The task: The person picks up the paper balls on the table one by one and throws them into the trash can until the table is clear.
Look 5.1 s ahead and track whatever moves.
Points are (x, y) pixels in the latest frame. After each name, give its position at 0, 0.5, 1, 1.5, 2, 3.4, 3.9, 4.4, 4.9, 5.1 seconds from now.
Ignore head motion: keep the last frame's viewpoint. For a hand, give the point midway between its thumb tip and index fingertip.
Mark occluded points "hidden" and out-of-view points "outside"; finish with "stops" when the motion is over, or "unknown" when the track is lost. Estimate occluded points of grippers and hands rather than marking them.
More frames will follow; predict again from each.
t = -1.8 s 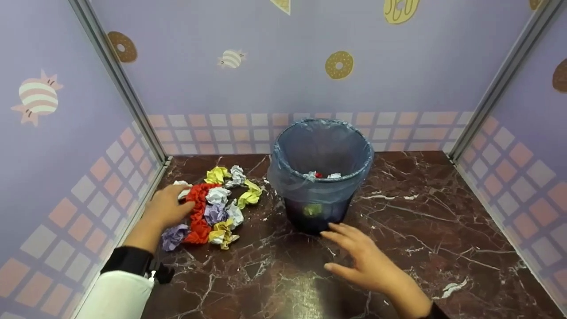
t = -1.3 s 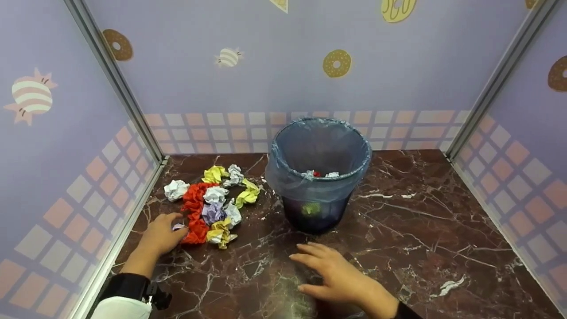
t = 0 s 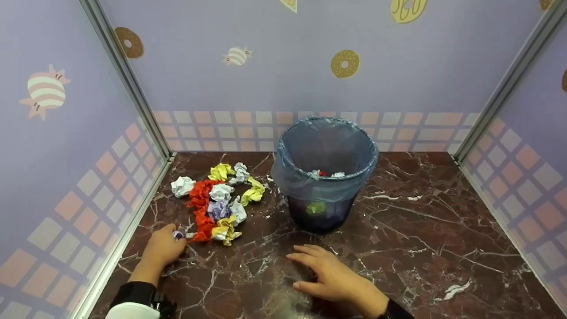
purple paper ball: (177, 236) (177, 235) (178, 217) (201, 179) (250, 142) (327, 138) hidden hidden hidden hidden
left hand: (177, 235) (177, 234) (179, 217) (201, 180) (249, 145) (328, 138) (333, 129) (288, 125) (233, 148) (219, 165)
right hand: (287, 265) (289, 263) (308, 251) (348, 229) (398, 222) (428, 233) (424, 231) (407, 215) (376, 210) (360, 214)

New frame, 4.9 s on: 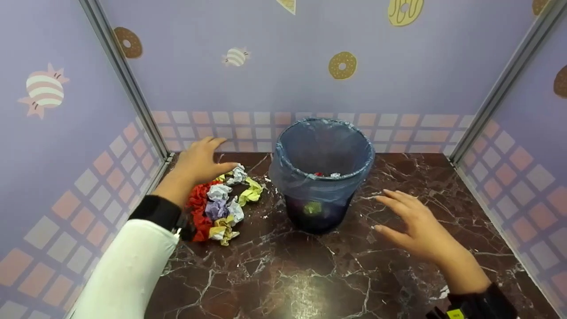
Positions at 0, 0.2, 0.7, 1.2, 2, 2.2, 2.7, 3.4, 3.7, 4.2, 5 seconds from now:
red paper ball: (201, 230) (201, 230) (201, 230) (199, 226) (194, 234) (194, 235) (191, 233) (187, 223) (190, 206) (215, 173) (299, 131)
left hand: (231, 148) (217, 165) (209, 205) (203, 223) (192, 236) (192, 237) (190, 236) (185, 224) (190, 208) (215, 176) (295, 134)
right hand: (372, 210) (357, 213) (319, 236) (292, 256) (284, 262) (284, 262) (284, 264) (293, 257) (310, 242) (356, 225) (420, 219)

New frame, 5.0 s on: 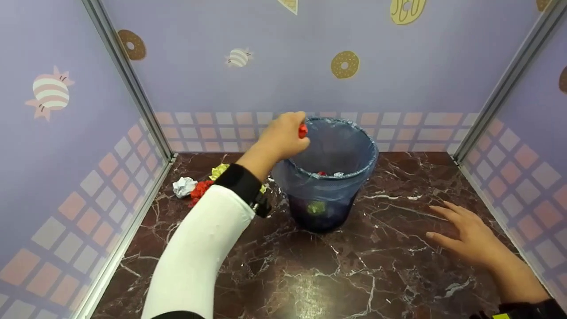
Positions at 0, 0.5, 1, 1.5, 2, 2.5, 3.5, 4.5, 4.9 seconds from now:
red paper ball: (302, 131) (335, 135) (338, 139) hidden hidden hidden hidden hidden hidden
left hand: (298, 134) (329, 138) (336, 140) (334, 128) (276, 128) (237, 181) (222, 234) (217, 234) (216, 235)
right hand: (424, 218) (430, 232) (425, 233) (423, 234) (418, 228) (381, 230) (296, 263) (287, 269) (287, 270)

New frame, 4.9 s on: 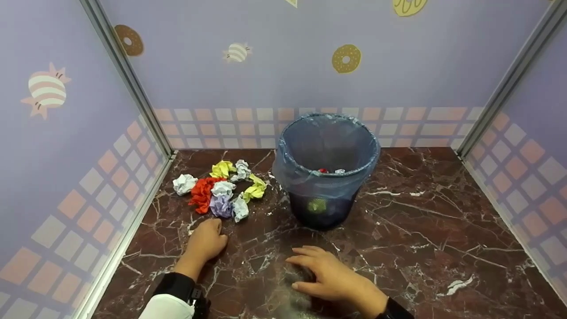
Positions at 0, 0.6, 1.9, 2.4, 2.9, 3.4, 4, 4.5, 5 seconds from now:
dark yellow paper ball: (219, 228) (217, 221) (297, 116) (340, 119) (346, 118) (312, 163) stops
left hand: (216, 232) (214, 226) (294, 123) (334, 126) (342, 126) (346, 118) (272, 126) (234, 171) (226, 201)
right hand: (287, 267) (301, 257) (414, 212) (426, 214) (423, 217) (421, 217) (399, 217) (355, 233) (323, 257)

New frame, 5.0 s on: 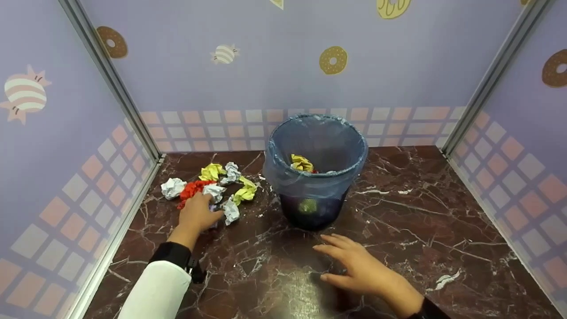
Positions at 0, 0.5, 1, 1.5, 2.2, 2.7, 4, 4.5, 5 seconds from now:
purple paper ball: (214, 208) (204, 222) (206, 226) hidden hidden hidden hidden (336, 132) (323, 165)
left hand: (216, 204) (207, 220) (205, 224) (205, 226) (201, 223) (214, 195) (309, 126) (331, 133) (337, 119)
right hand: (314, 257) (307, 267) (308, 269) (307, 270) (317, 258) (343, 240) (437, 205) (435, 208) (429, 209)

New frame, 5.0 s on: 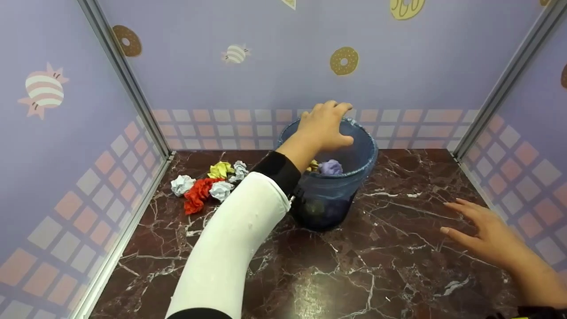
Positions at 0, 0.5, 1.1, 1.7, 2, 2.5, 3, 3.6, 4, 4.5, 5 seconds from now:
white paper ball: (238, 210) (238, 210) (238, 210) (238, 210) (241, 210) (228, 221) (227, 223) (224, 225) (224, 224) (220, 210) (228, 180)
left hand: (347, 120) (315, 113) (249, 128) (245, 191) (243, 205) (229, 212) (227, 216) (225, 221) (226, 221) (220, 211) (232, 180)
right hand: (439, 213) (427, 207) (385, 204) (335, 232) (320, 251) (306, 266) (305, 268) unknown

